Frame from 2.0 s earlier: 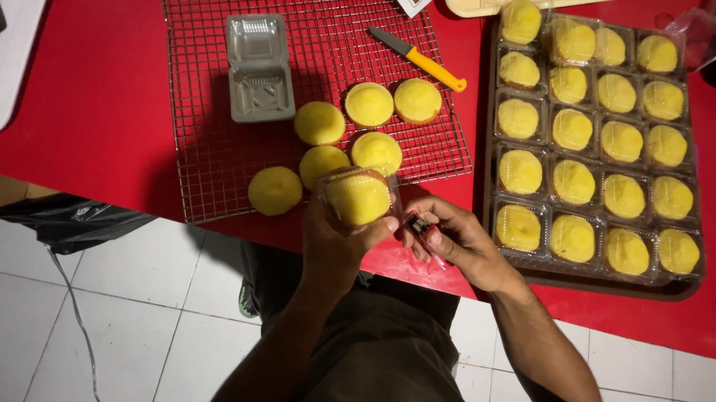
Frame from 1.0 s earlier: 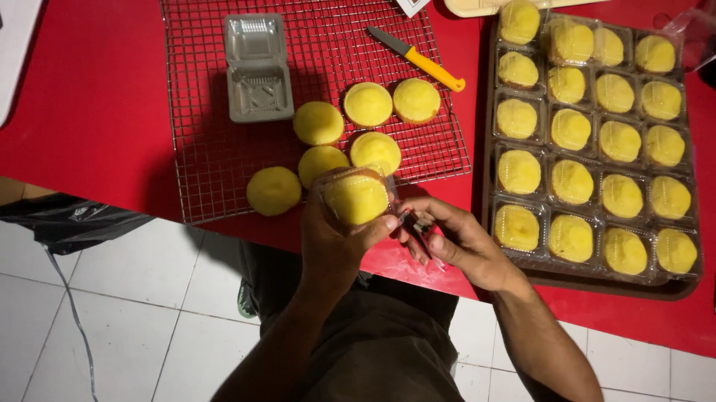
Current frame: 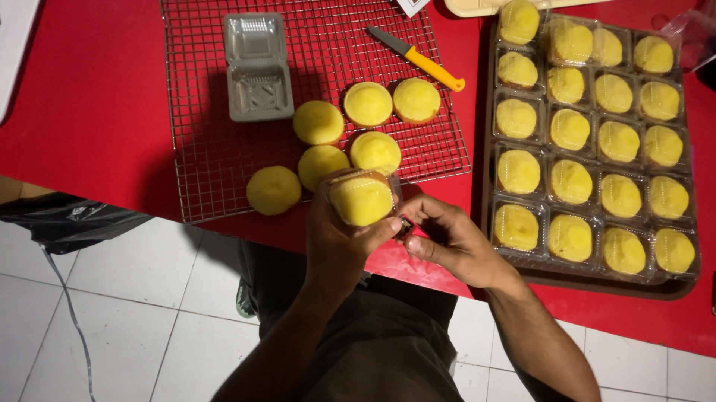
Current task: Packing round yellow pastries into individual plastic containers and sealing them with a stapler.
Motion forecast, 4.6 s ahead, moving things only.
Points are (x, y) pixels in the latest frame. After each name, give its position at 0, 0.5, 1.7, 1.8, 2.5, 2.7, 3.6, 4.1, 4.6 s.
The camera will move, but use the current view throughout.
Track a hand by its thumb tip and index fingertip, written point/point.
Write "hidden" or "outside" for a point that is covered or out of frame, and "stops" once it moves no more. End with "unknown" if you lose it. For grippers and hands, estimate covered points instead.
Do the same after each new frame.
clear plastic container with yellow pastry: (362, 199) (364, 200) (391, 206) (380, 196) (374, 193) (375, 193) (376, 195) (368, 194) (460, 188)
pink stapler: (409, 231) (411, 230) (469, 200) (443, 231) (419, 241) (418, 240) (414, 236) (406, 231) (425, 231)
left hand: (400, 219)/(362, 176) (399, 220)/(361, 174) (409, 222)/(376, 181) (398, 209)/(369, 172) (391, 203)/(362, 168) (394, 205)/(364, 170) (397, 209)/(366, 175) (392, 200)/(361, 167) (442, 221)/(416, 172)
right hand: (405, 240)/(395, 227) (400, 240)/(393, 228) (453, 202)/(444, 178) (464, 213)/(428, 195) (424, 234)/(390, 225) (421, 234)/(392, 229) (416, 237)/(398, 230) (400, 241)/(411, 195) (483, 195)/(478, 171)

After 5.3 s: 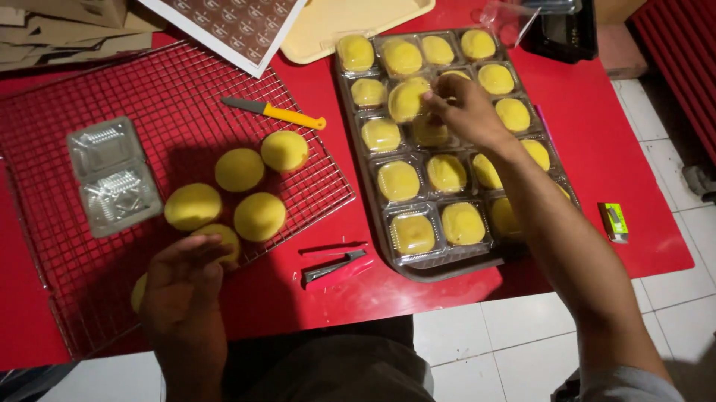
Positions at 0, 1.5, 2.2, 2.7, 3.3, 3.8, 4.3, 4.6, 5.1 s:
stack of open clear plastic containers: (113, 175) (113, 175) (99, 191) (96, 196) (93, 217) (101, 210) (104, 206) (126, 200) (126, 203)
single clear plastic clamshell container: hidden hidden hidden hidden hidden hidden (56, 195) (81, 189) (11, 107)
left hand: (214, 267)/(197, 243) (126, 225)/(124, 219) (106, 243)/(110, 238) (108, 252)/(108, 245) (105, 276)/(104, 268) (115, 270)/(105, 263) (117, 268)/(51, 211) (112, 230)/(97, 220) (86, 214)/(76, 215)
right hand: (425, 98)/(426, 95) (301, 300)/(288, 268) (122, 249)/(120, 248) (130, 247)/(123, 251) (101, 276)/(107, 275) (106, 258)/(115, 255) (93, 182)/(88, 188) (86, 158)/(84, 166) (33, 55)/(46, 59)

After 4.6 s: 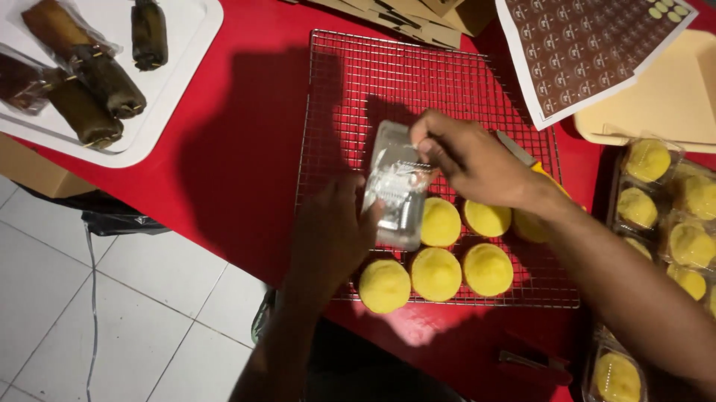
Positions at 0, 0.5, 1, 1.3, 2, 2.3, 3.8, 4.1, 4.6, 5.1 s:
single clear plastic clamshell container: (401, 173) (456, 101) (444, 191) (486, 242) (486, 258) (477, 255) stops
knife with yellow handle: (535, 168) (535, 168) (535, 168) (540, 171) (572, 153) (572, 264) (552, 275) (556, 276) (550, 276) (569, 281)
round yellow pastry: (488, 269) (488, 269) (488, 269) (488, 269) (488, 269) (488, 269) (488, 269) (487, 268) (484, 267) (515, 271)
left hand: (379, 210)/(365, 190) (380, 190)/(364, 182) (407, 210)/(455, 186) (431, 247)/(491, 228) (447, 262)/(499, 247) (446, 255)/(486, 239) (432, 249)/(481, 239) (431, 250)/(476, 237) stops
right hand: (426, 151)/(419, 157) (533, 79)/(533, 85) (539, 249)/(517, 242) (558, 183)/(556, 173) (591, 173)/(590, 179) (595, 283)/(571, 266) (526, 283)/(542, 284) (521, 283)/(541, 283) (509, 286)/(536, 284) (543, 288)/(559, 295)

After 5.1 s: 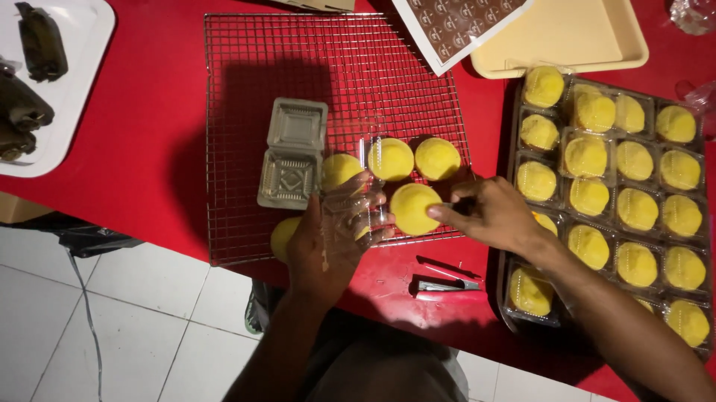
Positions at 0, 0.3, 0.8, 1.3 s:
single clear plastic clamshell container: (354, 193) (362, 193) (393, 195) (393, 200)
knife with yellow handle: (470, 210) (492, 217) (468, 225) (476, 216)
round yellow pastry: (416, 209) (442, 217) (400, 233) (396, 236)
left hand: (309, 193)/(359, 175) (321, 192)/(369, 171) (349, 199)/(376, 191) (375, 217)/(402, 190)
right hand: (432, 217)/(456, 223) (459, 223)/(479, 237) (419, 250)/(452, 240) (410, 251)/(431, 206)

